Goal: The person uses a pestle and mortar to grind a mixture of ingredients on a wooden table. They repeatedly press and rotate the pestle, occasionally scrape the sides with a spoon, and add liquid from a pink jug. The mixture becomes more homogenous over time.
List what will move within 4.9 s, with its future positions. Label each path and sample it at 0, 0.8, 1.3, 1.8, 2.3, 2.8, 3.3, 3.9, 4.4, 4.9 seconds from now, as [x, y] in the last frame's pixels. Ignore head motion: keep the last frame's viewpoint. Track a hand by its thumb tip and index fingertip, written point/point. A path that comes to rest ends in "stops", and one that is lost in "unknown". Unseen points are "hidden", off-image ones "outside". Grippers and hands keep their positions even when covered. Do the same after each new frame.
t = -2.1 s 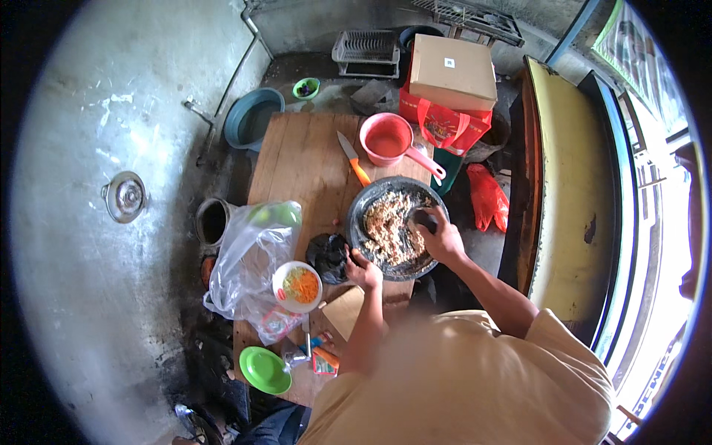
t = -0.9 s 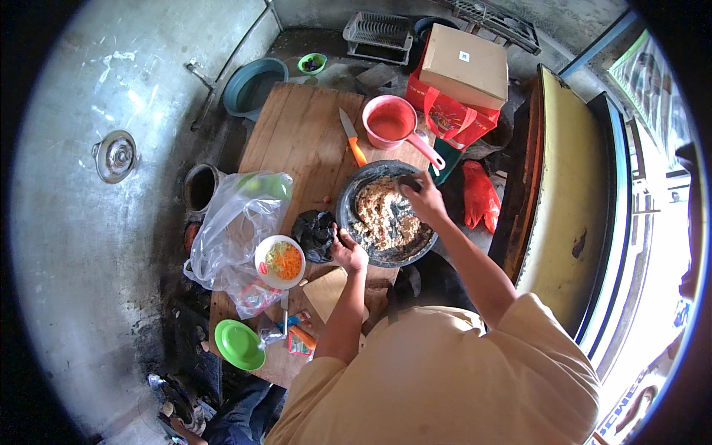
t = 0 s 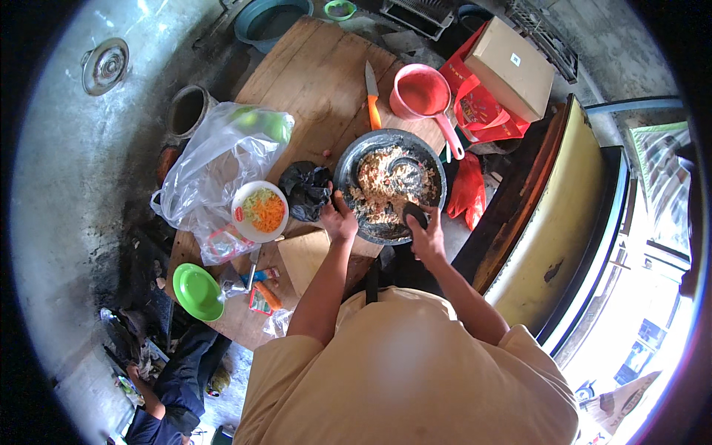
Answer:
dark stone pestle: [415, 215] [396, 222] [392, 210] [381, 180] [393, 147] [381, 178] [359, 182] [424, 190] [399, 194] [407, 185]
right hand: [409, 220]/[422, 215] [399, 237]/[384, 223] [394, 227]/[384, 209] [382, 192]/[386, 167] [389, 151]/[398, 141] [378, 189]/[386, 166] [361, 192]/[356, 171] [416, 190]/[427, 180] [394, 197]/[404, 186] [401, 189]/[412, 175]

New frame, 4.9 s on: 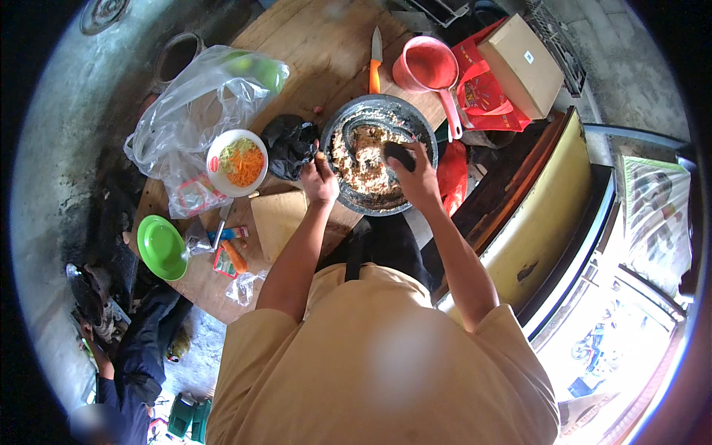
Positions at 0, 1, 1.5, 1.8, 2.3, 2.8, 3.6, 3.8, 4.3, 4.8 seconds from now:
dark stone pestle: [398, 156] [417, 181] [383, 170] [370, 166] [363, 175] [391, 159] [372, 162] [381, 138] [375, 154] [405, 137]
left hand: [318, 154]/[316, 139] [323, 154]/[320, 142] [320, 155]/[321, 144] [323, 151]/[318, 138] [324, 152]/[323, 141] [327, 152]/[330, 154] [319, 155]/[318, 139] [330, 181]/[319, 166] [325, 178]/[315, 164] [312, 171]/[309, 161]
right hand: [392, 159]/[404, 147] [410, 185]/[421, 177] [374, 172]/[392, 160] [361, 181]/[362, 159] [360, 190]/[356, 167] [380, 159]/[397, 148] [367, 174]/[372, 150] [373, 147]/[385, 127] [373, 166]/[380, 142] [399, 139]/[412, 126]

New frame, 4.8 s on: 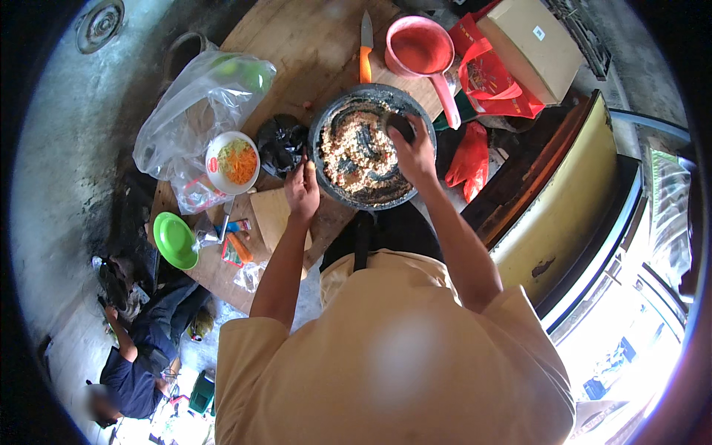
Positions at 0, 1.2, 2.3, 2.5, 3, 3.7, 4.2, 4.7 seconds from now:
dark stone pestle: [399, 127] [344, 175] [344, 141] [351, 139] [365, 142] [332, 146] [347, 127] [338, 120]
left hand: [310, 164]/[307, 154] [314, 171]/[311, 149] [322, 174]/[315, 161] stops
right hand: [391, 130]/[409, 114] [354, 192]/[335, 175] [340, 151]/[354, 127] [349, 147]/[364, 123] [364, 147]/[377, 122] [332, 153]/[340, 125] [345, 131]/[359, 109] [335, 133]/[352, 113]

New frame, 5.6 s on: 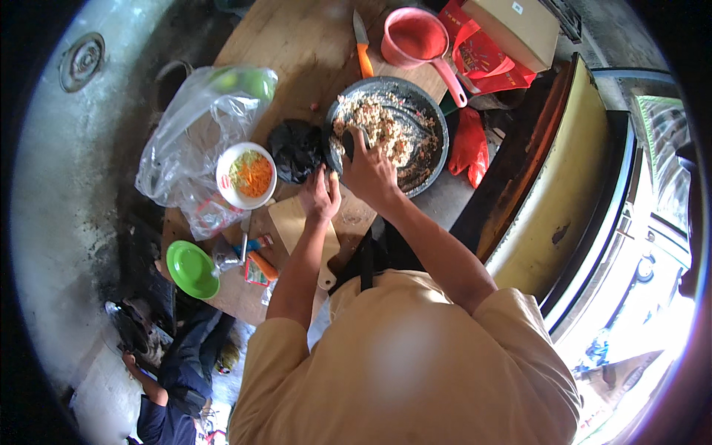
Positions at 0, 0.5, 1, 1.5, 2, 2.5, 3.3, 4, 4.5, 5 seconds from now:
dark stone pestle: [347, 145] [342, 150] [359, 167] stops
metal spoon: hidden hidden hidden hidden hidden hidden hidden hidden [473, 177] [458, 215]
left hand: [333, 173]/[324, 163] [321, 184]/[310, 173] [315, 192]/[294, 187] [320, 190]/[284, 179] [301, 145]/[263, 134] [299, 124]/[261, 114] [292, 126]/[257, 113] [309, 160]/[277, 147] [365, 221]/[359, 213] [379, 243]/[376, 244]
right hand: [345, 157]/[358, 129] [331, 174]/[352, 157] [403, 171]/[402, 156] [419, 149]/[422, 152] [404, 130]/[406, 135] [399, 127]/[401, 130] [397, 127]/[401, 129] [418, 159]/[422, 158] [503, 195]/[503, 197] [454, 212]/[458, 201]

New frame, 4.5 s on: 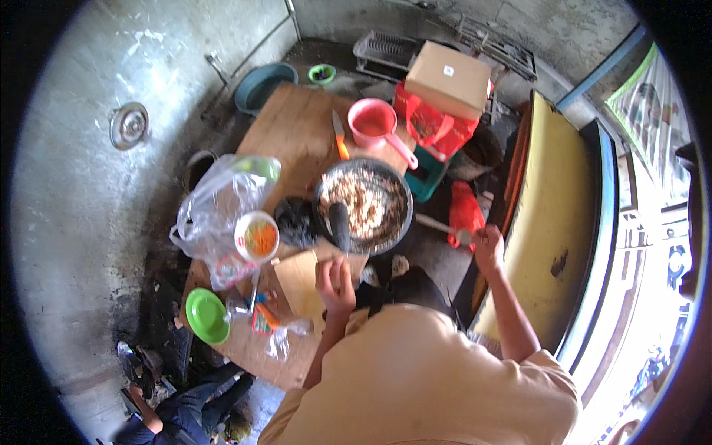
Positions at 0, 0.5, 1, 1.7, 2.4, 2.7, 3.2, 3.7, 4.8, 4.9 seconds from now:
dark stone pestle: [339, 226] [339, 226] [339, 226] [339, 226] [339, 223] [337, 222] [329, 227] [322, 250] [312, 251] [314, 251]
metal spoon: [443, 227] [418, 250] [407, 245] [393, 263] [424, 196] [403, 226] [368, 180] [365, 177] [342, 193] [341, 171]
left hand: [345, 268]/[340, 262] [350, 276]/[350, 279] [381, 269]/[387, 275] [354, 334]/[347, 328] [354, 235]/[331, 227] [348, 236]/[322, 232] [337, 234]/[329, 243] [326, 258]/[329, 261] [316, 262]/[322, 265] [318, 262]/[323, 264]
right hand: [473, 235]/[476, 238] [412, 247]/[417, 239] [387, 259]/[379, 269] [381, 278]/[380, 283] [436, 215]/[434, 204] [422, 244]/[418, 227] [386, 191]/[375, 181] [383, 182]/[368, 175] [366, 182]/[348, 184] [362, 168]/[346, 168]

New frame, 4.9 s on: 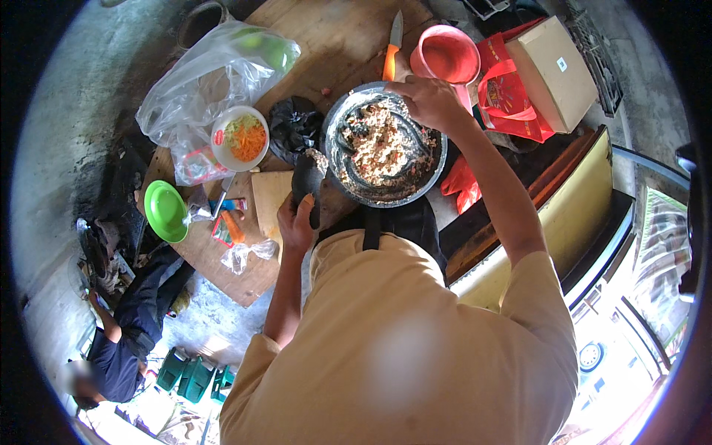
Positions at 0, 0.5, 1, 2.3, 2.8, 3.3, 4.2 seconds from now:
dark stone pestle: [307, 185] [318, 187] [318, 187] [309, 195] [291, 194] [302, 198] [314, 200]
metal spoon: [378, 92] [378, 99] [366, 117] [414, 182] [367, 180] [383, 157] [396, 132]
left hand: [308, 196]/[313, 197] [319, 201]/[322, 199] [317, 202]/[320, 194] [304, 211]/[307, 203] [285, 208]/[290, 199] [297, 212]/[303, 202] [310, 214]/[315, 209]
right hand: [407, 102]/[387, 91] [408, 101]/[396, 93] [401, 129]/[385, 117] [429, 180]/[428, 177] [378, 190]/[375, 194] [404, 168]/[399, 168] [422, 135]/[411, 125]

